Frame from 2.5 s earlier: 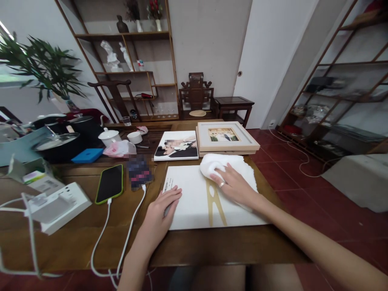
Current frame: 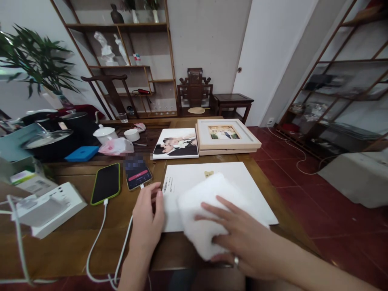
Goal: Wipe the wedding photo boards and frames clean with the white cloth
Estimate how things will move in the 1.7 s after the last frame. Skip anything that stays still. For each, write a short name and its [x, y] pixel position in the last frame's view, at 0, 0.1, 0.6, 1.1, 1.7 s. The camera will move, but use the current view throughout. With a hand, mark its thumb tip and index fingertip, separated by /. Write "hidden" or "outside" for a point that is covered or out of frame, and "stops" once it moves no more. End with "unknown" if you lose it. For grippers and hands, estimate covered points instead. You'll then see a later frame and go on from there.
white fluffy cloth: [215, 210] [229, 194] [254, 174] stops
left hand: [160, 193]/[161, 185] [164, 194]/[162, 186] [167, 194]/[164, 188] stops
right hand: [212, 258]/[207, 246] [226, 225]/[221, 221] [243, 184]/[238, 182] [242, 186]/[237, 185] [243, 185]/[239, 186]

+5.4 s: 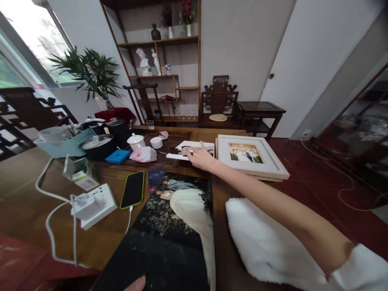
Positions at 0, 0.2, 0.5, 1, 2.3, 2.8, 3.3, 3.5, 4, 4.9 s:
dark wedding photo board with white back: hidden hidden [174, 187] [192, 156] hidden [189, 169] [193, 170] [194, 171] hidden hidden
white photo board with couple close-up: [191, 150] [192, 140] [207, 122] [286, 137] [196, 149] [196, 150] [196, 152] [203, 155] stops
wooden frame with golden arch wedding photo: [247, 154] [247, 154] [247, 154] [247, 154] [247, 154] [247, 154] [247, 154] [247, 154] [246, 154] [261, 137]
right hand: [193, 159]/[185, 151] [201, 144]/[194, 140] [225, 130]/[218, 127] [325, 165]/[321, 143] [193, 162]/[192, 155] unknown

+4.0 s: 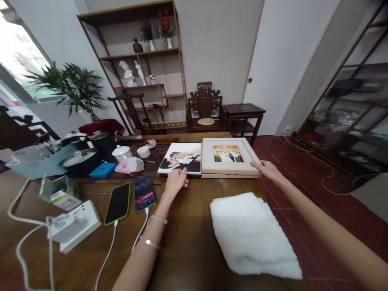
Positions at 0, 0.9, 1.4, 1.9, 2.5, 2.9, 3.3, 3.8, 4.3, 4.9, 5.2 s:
white fluffy cloth: [252, 234] [252, 234] [248, 224] [254, 214] [279, 212] [293, 195] [278, 195] [250, 200] [244, 192] [252, 218] [251, 248]
wooden frame with golden arch wedding photo: [229, 155] [237, 141] [164, 231] [146, 248] [201, 254] [210, 241] [217, 234] [220, 230] [219, 230] [220, 230] [217, 228]
left hand: [186, 170]/[185, 169] [201, 152]/[196, 154] [130, 246]/[129, 236] [96, 281]/[100, 264] [168, 251]/[166, 237] [182, 229]/[180, 225] [188, 220]/[184, 215] [188, 221]/[182, 206] [191, 232]/[194, 210] [195, 234]/[192, 208] [193, 231]/[193, 209]
right hand: [251, 165]/[252, 163] [276, 152]/[273, 156] [254, 263]/[244, 248] [257, 240]/[233, 221] [292, 220]/[294, 223] [308, 215]/[311, 220] [299, 217]/[285, 216] [262, 227]/[241, 216] [248, 215]/[231, 205] [250, 249]/[228, 237] outside/[236, 280]

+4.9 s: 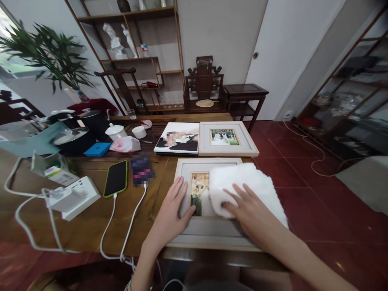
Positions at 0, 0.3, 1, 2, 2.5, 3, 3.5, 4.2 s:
white fluffy cloth: [246, 191] [242, 214] [243, 197] [245, 208] [238, 165] [244, 196] [236, 177] [248, 222]
left hand: [192, 203]/[189, 181] [189, 200]/[190, 183] [184, 198]/[190, 181] [181, 195]/[191, 178] [182, 195]/[193, 179] stops
right hand: [242, 214]/[222, 205] [258, 253]/[228, 237] [246, 227]/[223, 217] [250, 240]/[224, 233] [238, 184]/[223, 173] [245, 226]/[222, 216] [233, 195]/[218, 185] [242, 259]/[226, 251]

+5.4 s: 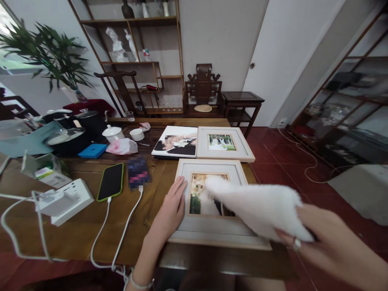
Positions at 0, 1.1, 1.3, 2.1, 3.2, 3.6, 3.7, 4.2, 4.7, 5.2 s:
white fluffy cloth: [258, 207] [246, 204] [242, 174] [245, 219] [235, 227] [236, 175] [235, 166] [242, 218] [233, 187] [226, 180]
right hand: [284, 226]/[277, 228] [263, 235]/[237, 214] [248, 197]/[232, 182] [258, 256]/[228, 230] [238, 270]/[214, 260] [226, 192]/[215, 179] [226, 181]/[215, 170] [228, 252]/[211, 241] [220, 207]/[207, 192] [219, 199]/[205, 193]

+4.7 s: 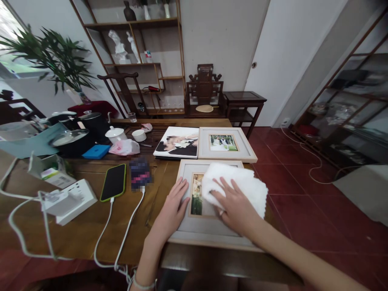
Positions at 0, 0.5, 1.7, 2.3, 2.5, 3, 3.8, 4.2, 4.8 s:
white fluffy cloth: [235, 188] [228, 181] [224, 182] [233, 194] [232, 168] [232, 210] [226, 168] [209, 182] [248, 202]
left hand: [188, 198]/[192, 183] [189, 198]/[191, 183] [188, 198]/[190, 183] [189, 198]/[192, 185] [189, 198]/[192, 185] [189, 197]/[192, 184] [189, 197]/[193, 185] [179, 194]/[185, 179] [185, 197]/[191, 186]
right hand: [222, 208]/[209, 193] [220, 200]/[207, 193] [218, 203]/[205, 198] [227, 218]/[212, 207] [225, 185]/[213, 175] [224, 246]/[206, 235] [219, 183]/[206, 171] [200, 205]/[185, 193] [255, 233]/[227, 215]

